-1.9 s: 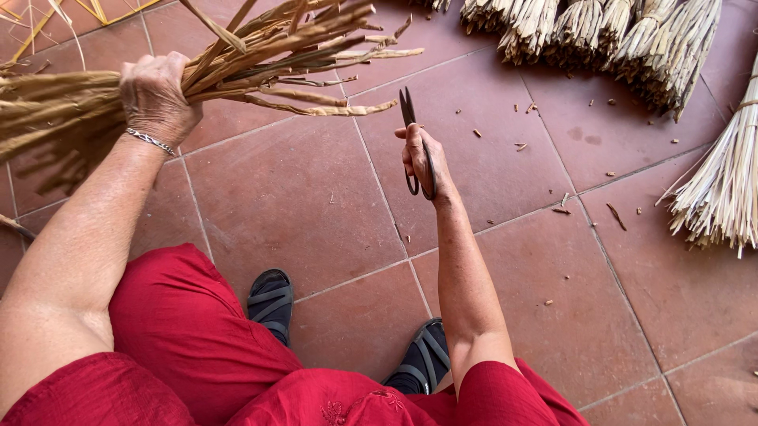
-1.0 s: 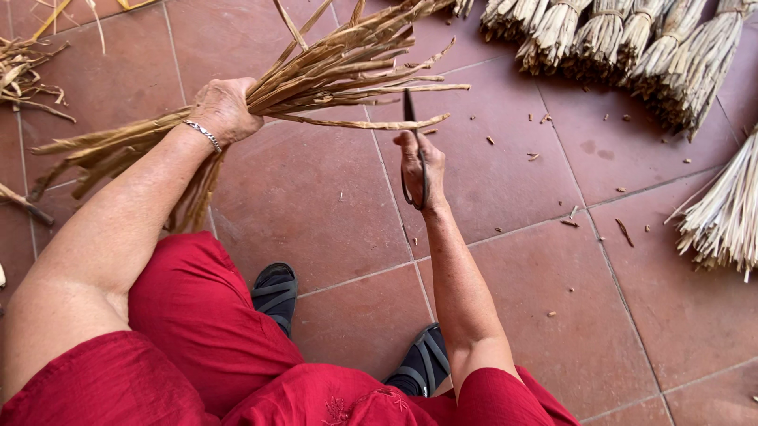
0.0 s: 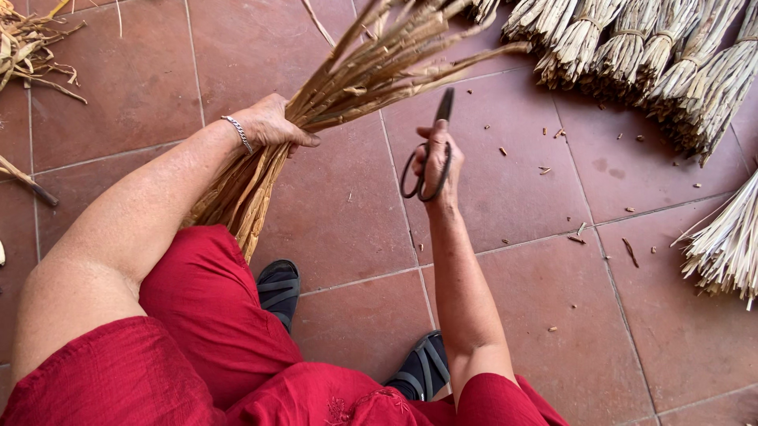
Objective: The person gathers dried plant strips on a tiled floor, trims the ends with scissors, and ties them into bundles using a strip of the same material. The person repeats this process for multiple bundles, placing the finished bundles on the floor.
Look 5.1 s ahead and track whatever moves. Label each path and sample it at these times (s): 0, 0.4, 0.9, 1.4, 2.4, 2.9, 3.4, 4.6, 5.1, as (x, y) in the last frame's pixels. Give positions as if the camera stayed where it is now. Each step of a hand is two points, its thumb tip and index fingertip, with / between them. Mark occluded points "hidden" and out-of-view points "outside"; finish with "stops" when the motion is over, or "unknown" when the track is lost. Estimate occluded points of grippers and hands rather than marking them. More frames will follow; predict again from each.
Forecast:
black metal scissors: (436, 142) (405, 189) (406, 212) stops
bundle of brown dried plant strips: (296, 116) (285, 107) (306, 94) (331, 79) (330, 102) (355, 109) (374, 101) (353, 107) (362, 106)
left hand: (320, 145)/(310, 136) (321, 112)/(311, 104) unknown
right hand: (435, 125)/(417, 132) (394, 192)/(408, 179) (394, 192)/(407, 186) (328, 121)/(352, 67) (351, 125)/(357, 102) (387, 108)/(387, 108) (386, 102)/(399, 88) (391, 98)/(402, 98) (371, 99)/(373, 98)

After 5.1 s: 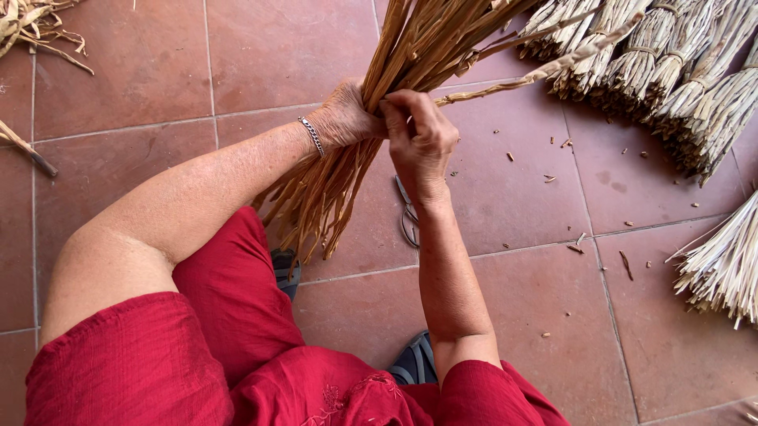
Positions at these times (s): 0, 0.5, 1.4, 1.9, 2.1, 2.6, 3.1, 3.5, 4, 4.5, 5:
bundle of brown dried plant strips: (377, 104) (377, 108) (352, 96) (364, 95) (372, 97) (390, 99) (409, 96) (394, 89) (419, 94) (438, 103) (434, 113)
single dried tying strip: hidden (474, 114) (619, 131) (435, 102) (415, 102) (380, 105) (402, 92) (399, 85) (423, 90) (438, 113) (434, 122)
left hand: (400, 129)/(399, 107) (388, 128)/(389, 111) (377, 106)/(373, 101) (391, 108)/(390, 102) (394, 114)/(395, 103) (403, 127)/(405, 105) (409, 94)/(415, 109) (398, 59)/(398, 89) (406, 65)/(435, 73) (426, 91)/(451, 68) (407, 88)/(424, 93)
right hand: (389, 98)/(391, 97) (629, 106)/(620, 101) (703, 130)/(687, 113) (455, 103)/(451, 102) (424, 103)/(421, 98) (387, 112)/(392, 104) (407, 104)/(416, 104) (395, 117)/(423, 100) (387, 115)/(434, 69) (417, 102)/(437, 76) (406, 107)/(426, 86)

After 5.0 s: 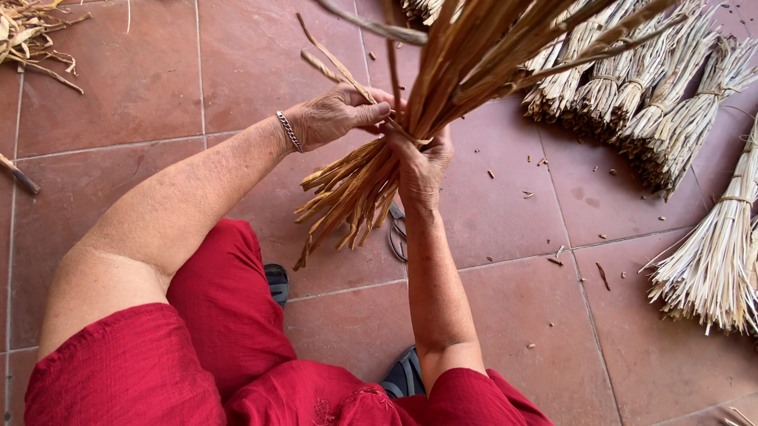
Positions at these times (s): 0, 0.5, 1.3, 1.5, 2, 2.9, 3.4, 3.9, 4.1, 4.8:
bundle of brown dried plant strips: (415, 133) (385, 131) (385, 125) (396, 124) (385, 114) (381, 114) stops
single dried tying strip: (415, 141) (386, 138) (387, 127) (397, 126) (390, 114) (380, 113) stops
left hand: (388, 110)/(405, 114) (380, 101)/(380, 104) (375, 92)/(366, 113) (379, 104)/(380, 113) (381, 119)/(378, 105) (378, 122)/(383, 105) (377, 120)/(377, 103) stops
right hand: (388, 127)/(406, 108) (385, 142)/(394, 95) (416, 115)/(405, 116) (423, 112)/(415, 115) (415, 119)/(422, 112) (389, 120)/(391, 109) (390, 135)/(387, 122) (389, 121)/(394, 120) stops

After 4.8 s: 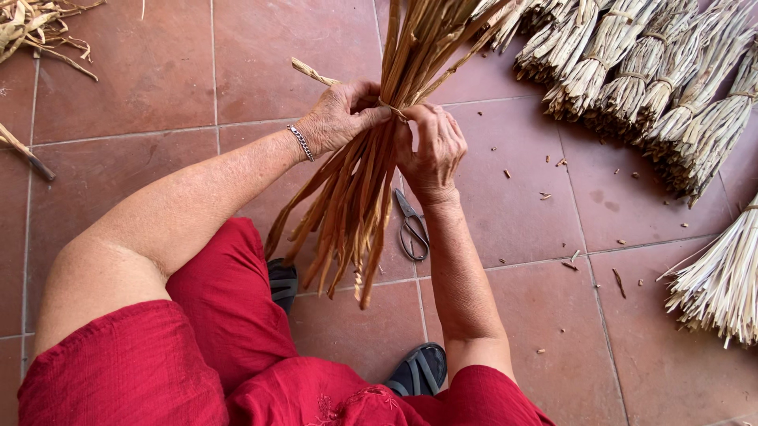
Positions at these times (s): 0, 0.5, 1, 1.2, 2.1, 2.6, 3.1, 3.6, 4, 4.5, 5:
bundle of brown dried plant strips: (393, 106) (382, 100) (390, 102) (403, 103) (406, 108) (402, 111) (402, 109) (403, 112) (397, 110) (401, 120) (395, 127)
single dried tying strip: (396, 110) (385, 97) (395, 103) (405, 103) (407, 108) (404, 113) (406, 109) (405, 113) (402, 107) (406, 121) (401, 128)
left hand: (389, 114)/(392, 97) (380, 97)/(375, 80) (387, 106)/(384, 81) (385, 98)/(383, 56) (388, 113)/(379, 110) (388, 115)/(374, 117) (394, 104)/(384, 101) (386, 111)/(385, 100) (385, 102)/(377, 101) (391, 103)/(392, 99) (383, 115)/(382, 109)
right hand: (404, 115)/(407, 114) (371, 127)/(374, 136) (404, 117)/(422, 87) (411, 114)/(413, 92) (413, 115)/(420, 101) (403, 120)/(411, 109) (405, 116)/(411, 104) (404, 119)/(411, 105) (396, 118)/(405, 104) (397, 125)/(409, 118) (390, 132)/(401, 123)

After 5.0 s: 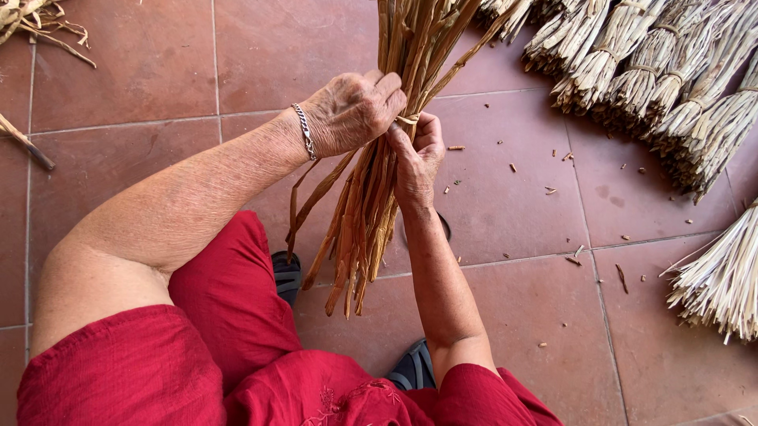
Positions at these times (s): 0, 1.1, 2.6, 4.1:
bundle of brown dried plant strips: (400, 118) (385, 97) (390, 112) (399, 114)
single dried tying strip: (406, 120) (386, 94) (418, 107) (410, 114)
left hand: (388, 106)/(388, 99) (399, 113)/(409, 90) (411, 114)/(411, 117) (392, 126)/(345, 131)
right hand: (395, 123)/(406, 113) (408, 110)/(429, 86) (457, 86)/(455, 90) (429, 106)/(435, 107)

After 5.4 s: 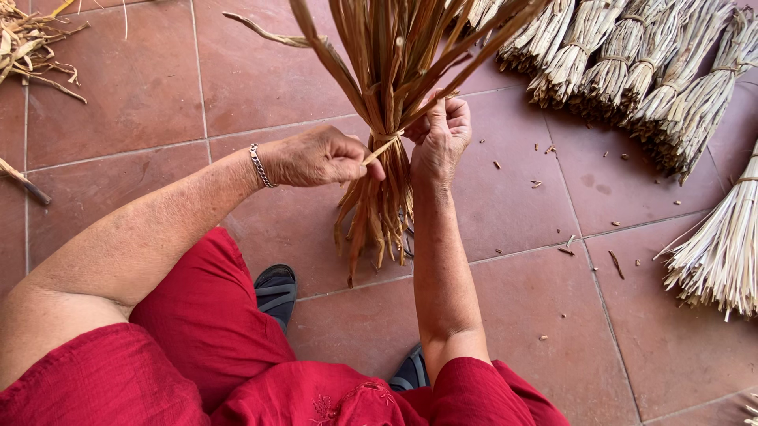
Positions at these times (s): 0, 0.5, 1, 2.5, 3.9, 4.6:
bundle of brown dried plant strips: (386, 136) (375, 128) (367, 59) (408, 57) (664, 224) (711, 275)
single dried tying strip: (391, 138) (379, 131) (368, 49) hidden (711, 184) outside
left hand: (361, 171)/(357, 180) (375, 150)/(387, 119) (341, 53)/(357, 37) (377, 127)/(379, 111) (444, 285)/(455, 263) (416, 294)/(416, 291)
right hand: (439, 96)/(437, 106) (425, 102)/(424, 88) (357, 167)/(370, 123) (385, 195)/(406, 158) (536, 364)/(572, 349) (563, 371)/(600, 368)

